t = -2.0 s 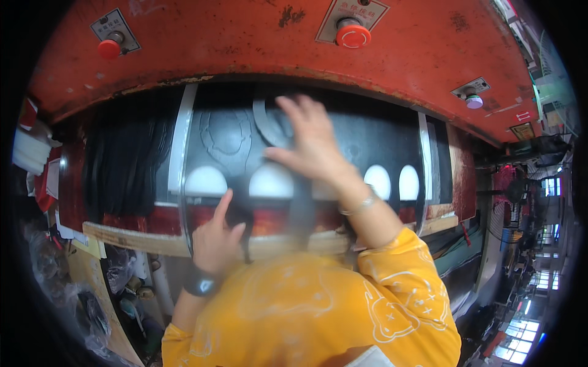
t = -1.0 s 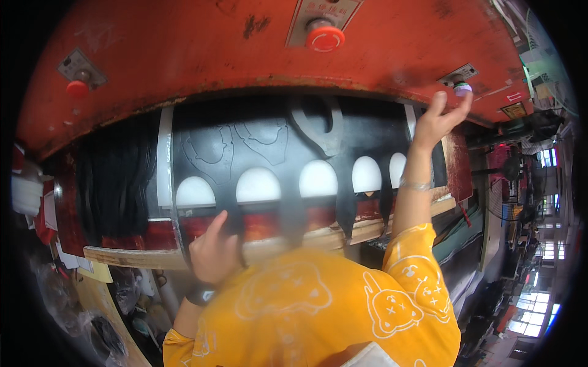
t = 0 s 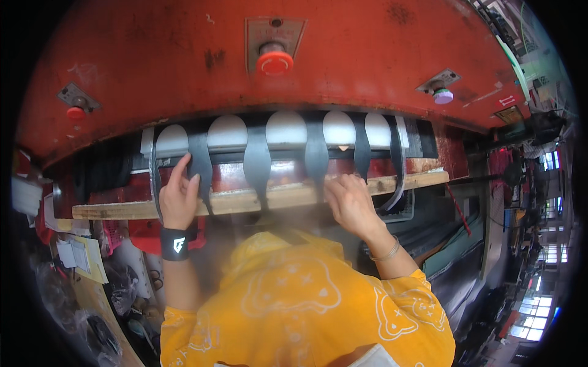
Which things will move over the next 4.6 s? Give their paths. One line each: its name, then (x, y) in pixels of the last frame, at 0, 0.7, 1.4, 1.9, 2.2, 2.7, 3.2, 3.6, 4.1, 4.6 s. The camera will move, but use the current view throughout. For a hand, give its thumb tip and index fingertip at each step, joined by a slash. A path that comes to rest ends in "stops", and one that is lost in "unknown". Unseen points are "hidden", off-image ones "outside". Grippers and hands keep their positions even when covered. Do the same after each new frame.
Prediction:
grey metal cutting die: hidden (289, 149) (337, 147) hidden hidden hidden (338, 145) (377, 149) (380, 138) hidden
left hand: (195, 179)/(188, 156) (213, 277)/(205, 256) (210, 265)/(204, 246) (193, 191)/(190, 172) (189, 181)/(186, 158) (195, 194)/(189, 170) (212, 279)/(202, 259) (216, 288)/(205, 268) (203, 244)/(198, 225) (192, 180)/(192, 166)
right hand: (330, 195)/(327, 186) (288, 188)/(290, 146) (366, 139)/(392, 113) (411, 120)/(426, 110) (327, 200)/(324, 187) (327, 211)/(326, 200) (334, 182)/(339, 144) (368, 184)/(375, 153) (443, 110)/(467, 110) (413, 137)/(422, 132)

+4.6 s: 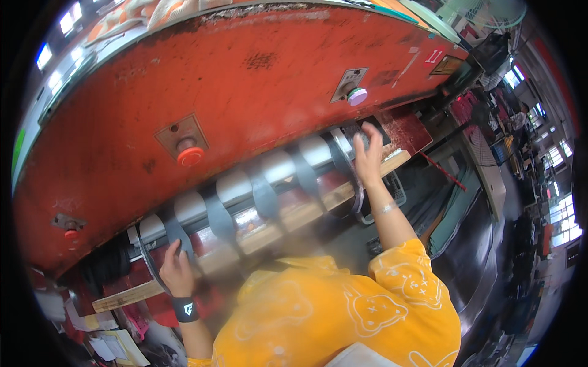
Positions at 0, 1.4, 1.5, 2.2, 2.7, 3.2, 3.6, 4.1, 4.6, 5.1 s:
grey metal cutting die: hidden (344, 170) (372, 170) (403, 193) stops
large black leather sheet: (253, 179) (253, 179) (253, 179) (304, 254) (303, 254) (271, 253) stops
black leather cutout piece: (336, 253) (336, 253) (336, 253) (336, 253) (336, 253) (336, 253) (336, 253) (299, 216) (268, 187) (311, 227)
left hand: (182, 254)/(177, 242) (175, 339)/(159, 327) (182, 346)/(163, 336) (167, 350)/(159, 340) (367, 272)/(380, 251) (354, 268)/(365, 242) (328, 285)/(347, 255) (287, 202)/(287, 196) (245, 146)/(254, 139) (296, 213)/(296, 203)
right hand: (358, 136)/(366, 126) (359, 205)/(360, 175) (380, 206)/(383, 180) (409, 273)/(410, 276) (389, 252)/(378, 254) (384, 257)/(382, 243) (373, 255)/(367, 244) (345, 298)/(339, 279) (352, 290)/(342, 277) (324, 222)/(334, 210)

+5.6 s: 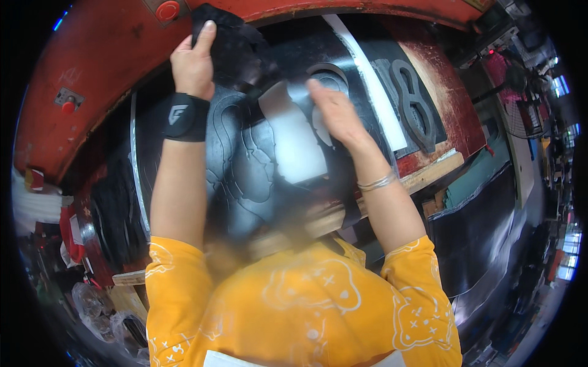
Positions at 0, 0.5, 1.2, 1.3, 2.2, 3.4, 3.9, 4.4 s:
black leather cutout piece: (234, 50) (224, 66) (296, 145) (299, 139) (308, 154) hidden hidden hidden
black leather cutout piece: (246, 156) (246, 156) (246, 156) (246, 156) (246, 156) (246, 156) (251, 160) (119, 86)
left hand: (207, 24)/(213, 28) (194, 48)/(198, 48) (279, 95)/(262, 69) (288, 98)/(268, 69) (300, 121)/(308, 111) (262, 207)/(277, 161) (234, 136)/(236, 122) (123, 121)/(127, 94)
right hand: (307, 85)/(305, 106) (301, 111)/(313, 103) (296, 83)/(297, 83) (295, 83)/(294, 78) (292, 68)/(308, 81) (294, 190)/(289, 173) (279, 174)/(283, 151) (276, 190)/(271, 157)

